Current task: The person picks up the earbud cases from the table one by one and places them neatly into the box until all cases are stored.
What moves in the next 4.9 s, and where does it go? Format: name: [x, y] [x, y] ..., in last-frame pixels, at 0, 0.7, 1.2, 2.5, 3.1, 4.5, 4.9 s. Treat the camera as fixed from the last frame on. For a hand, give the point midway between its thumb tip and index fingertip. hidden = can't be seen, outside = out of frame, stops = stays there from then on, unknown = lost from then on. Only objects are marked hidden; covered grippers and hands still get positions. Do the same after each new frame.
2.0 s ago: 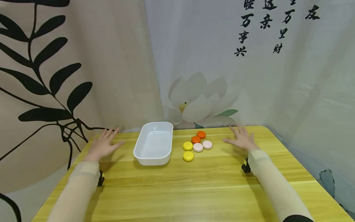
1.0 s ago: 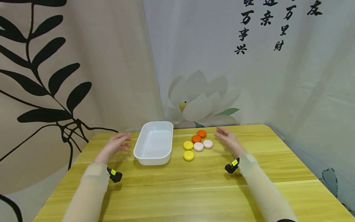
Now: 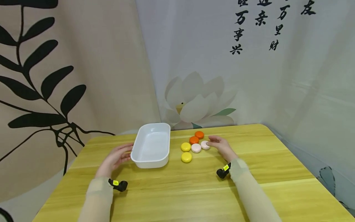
pink earbud case: [205, 145] [205, 145] [205, 145] [205, 144] [206, 143] [210, 136] [211, 134]

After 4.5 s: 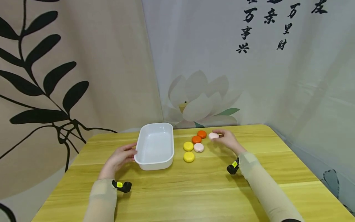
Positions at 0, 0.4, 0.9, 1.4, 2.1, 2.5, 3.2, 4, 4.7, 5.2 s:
pink earbud case: [214, 136] [214, 134] [214, 130] [214, 127] [213, 124] [213, 121] [212, 119] [209, 115] [208, 112] [204, 112]
right hand: [209, 135] [209, 134] [209, 130] [209, 126] [208, 123] [207, 121] [207, 119] [204, 115] [202, 112] [198, 112]

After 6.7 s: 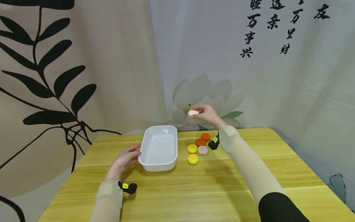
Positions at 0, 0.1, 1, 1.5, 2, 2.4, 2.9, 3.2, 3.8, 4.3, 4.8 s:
pink earbud case: [193, 113] [192, 113] [186, 113] [184, 114] [180, 113] [177, 113] [174, 114] [173, 115] [170, 118] [167, 121] [164, 122]
right hand: [188, 113] [187, 113] [181, 113] [178, 113] [175, 113] [172, 113] [169, 115] [168, 116] [165, 118] [162, 121] [159, 121]

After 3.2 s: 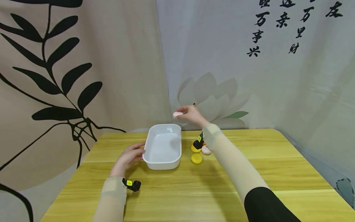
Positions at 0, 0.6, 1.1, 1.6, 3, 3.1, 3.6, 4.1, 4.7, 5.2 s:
pink earbud case: [177, 114] [175, 117] [171, 120] [168, 121] [164, 124] [164, 124] [162, 124] [163, 125] [162, 127] [161, 129]
right hand: [173, 115] [170, 117] [167, 120] [164, 120] [159, 124] [159, 124] [158, 125] [158, 126] [158, 127] [157, 129]

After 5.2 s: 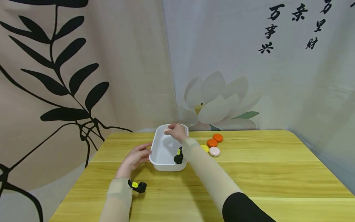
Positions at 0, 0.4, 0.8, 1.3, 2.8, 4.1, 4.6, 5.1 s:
pink earbud case: [168, 130] [168, 131] [165, 142] stops
right hand: [163, 130] [163, 130] [164, 130] [163, 126] [212, 136] [211, 148] [209, 150] [209, 151]

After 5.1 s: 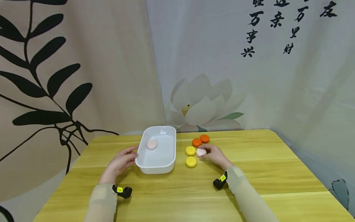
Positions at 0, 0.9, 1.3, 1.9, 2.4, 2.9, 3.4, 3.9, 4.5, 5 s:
pink earbud case: [201, 152] [202, 150] [203, 148] [207, 140] [206, 133] [206, 129] [204, 126] [201, 122] [200, 119] [196, 118]
right hand: [196, 152] [196, 149] [198, 147] [202, 140] [201, 133] [200, 128] [198, 126] [196, 122] [194, 119] [191, 118]

